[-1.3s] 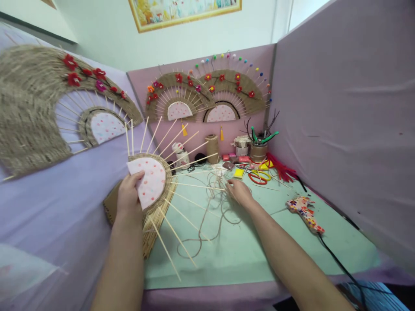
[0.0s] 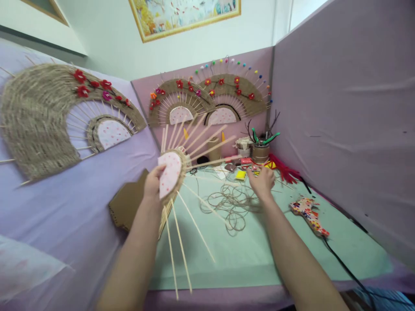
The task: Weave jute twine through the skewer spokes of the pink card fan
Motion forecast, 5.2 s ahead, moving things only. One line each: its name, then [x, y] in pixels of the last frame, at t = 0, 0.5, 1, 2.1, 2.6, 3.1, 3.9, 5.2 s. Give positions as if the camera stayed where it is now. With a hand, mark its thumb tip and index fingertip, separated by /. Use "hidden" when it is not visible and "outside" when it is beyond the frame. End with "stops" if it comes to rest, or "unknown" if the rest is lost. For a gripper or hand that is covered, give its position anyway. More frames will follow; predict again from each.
pink card fan with skewer spokes: [173, 173] [215, 207] [207, 206] [202, 213] [199, 210] [196, 205] stops
loose length of jute twine: [232, 202] [243, 201] [232, 207] [231, 207] [234, 204] [232, 210] stops
left hand: [168, 167]/[173, 164] [209, 195]/[210, 191] [199, 199]/[200, 190] [198, 198]/[201, 190] [194, 196]/[200, 193] [185, 191]/[190, 182] stops
right hand: [250, 168]/[256, 167] [218, 181]/[214, 183] [223, 182]/[222, 184] [238, 173]/[238, 172] [243, 171]/[244, 170] [224, 203]/[227, 205] [233, 183]/[235, 183] [214, 213]/[209, 207]

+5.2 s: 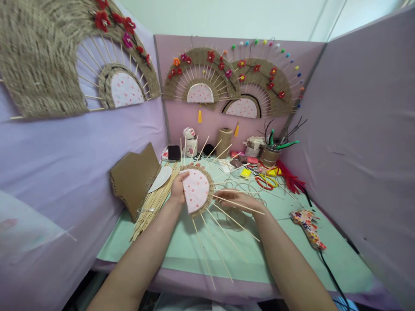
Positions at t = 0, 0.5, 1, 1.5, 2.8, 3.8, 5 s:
pink card fan with skewer spokes: [198, 190] [206, 192] [213, 194] [203, 189] [196, 183] [194, 179] [192, 179]
left hand: [192, 172]/[199, 165] [198, 174]/[205, 172] [208, 186]/[214, 180] [197, 180]/[208, 171] [189, 176]/[195, 168] [183, 173]/[191, 166] [182, 173]/[190, 165]
right hand: [222, 204]/[215, 197] [219, 186]/[217, 181] [224, 181]/[223, 179] [225, 182]/[223, 182] [250, 173]/[249, 176] [223, 199]/[221, 203] [257, 173]/[254, 169]

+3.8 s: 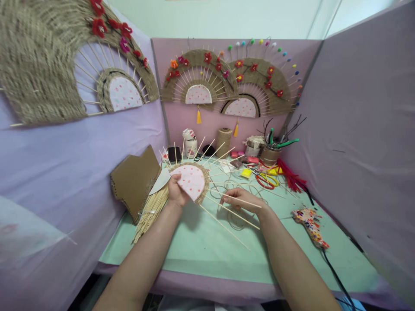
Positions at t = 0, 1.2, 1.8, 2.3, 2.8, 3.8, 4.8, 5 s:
pink card fan with skewer spokes: [194, 181] [192, 180] [190, 178] [198, 183] [226, 175] [209, 176] [192, 169] [192, 168]
loose length of jute twine: [237, 202] [238, 200] [241, 198] [244, 198] [248, 204] [246, 202] [236, 202] [238, 201]
left hand: [182, 174]/[190, 167] [182, 175]/[189, 166] [179, 174]/[185, 165] [188, 177]/[195, 169] [222, 173]/[226, 167] [213, 178]/[218, 170] [198, 172]/[198, 164] [197, 172]/[198, 163]
right hand: [223, 199]/[222, 204] [256, 173]/[253, 168] [216, 205]/[216, 210] [214, 195]/[212, 181] [241, 174]/[238, 166] [231, 181]/[227, 174] [248, 175]/[250, 178] [249, 173]/[249, 174]

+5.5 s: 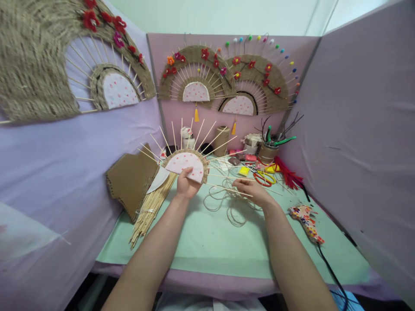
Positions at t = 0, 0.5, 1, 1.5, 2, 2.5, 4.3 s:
pink card fan with skewer spokes: [189, 165] [196, 169] [193, 166] [191, 165] [188, 162] [204, 173] [207, 173]
loose length of jute twine: [233, 200] [237, 198] [233, 198] [235, 195] [231, 196] [247, 199] hidden
left hand: [194, 168]/[198, 158] [201, 170]/[212, 165] [198, 168]/[205, 161] [198, 168]/[203, 160] [197, 164]/[197, 154] [209, 173]/[213, 168] [212, 176]/[220, 173]
right hand: [234, 184]/[234, 187] [211, 207]/[213, 212] [233, 202]/[233, 206] [248, 187]/[247, 187] [236, 192]/[237, 192] [220, 203]/[218, 208] unknown

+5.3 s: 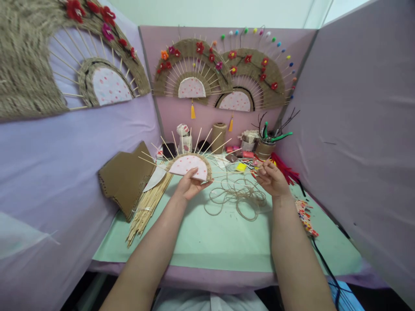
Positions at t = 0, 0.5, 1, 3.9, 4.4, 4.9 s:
pink card fan with skewer spokes: [191, 167] [202, 172] [216, 180] [217, 184] [208, 176] [206, 175]
left hand: [199, 169]/[200, 166] [207, 175]/[213, 172] [219, 189]/[227, 184] [216, 197]/[233, 183] [210, 189]/[221, 175] [207, 186]/[218, 174]
right hand: [263, 168]/[265, 166] [244, 170]/[248, 167] [243, 170]/[246, 163] unknown

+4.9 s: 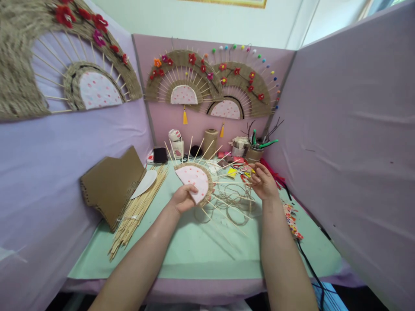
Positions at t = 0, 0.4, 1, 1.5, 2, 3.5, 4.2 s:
pink card fan with skewer spokes: [196, 181] [206, 189] [212, 193] [211, 194] [208, 191] [216, 199] [211, 203]
loose length of jute twine: [232, 201] [234, 200] [237, 199] [238, 199] [237, 201] [240, 200] [241, 195]
left hand: [198, 192]/[209, 180] [204, 201]/[220, 189] [210, 202]/[226, 195] [208, 208]/[223, 192] [205, 201]/[220, 189] [209, 209]/[228, 197] [201, 190]/[213, 189]
right hand: [256, 170]/[258, 165] [241, 172]/[245, 166] [238, 170]/[242, 166] [236, 171]/[241, 166] [254, 167]/[257, 164] [235, 171]/[239, 165] [227, 172]/[230, 165]

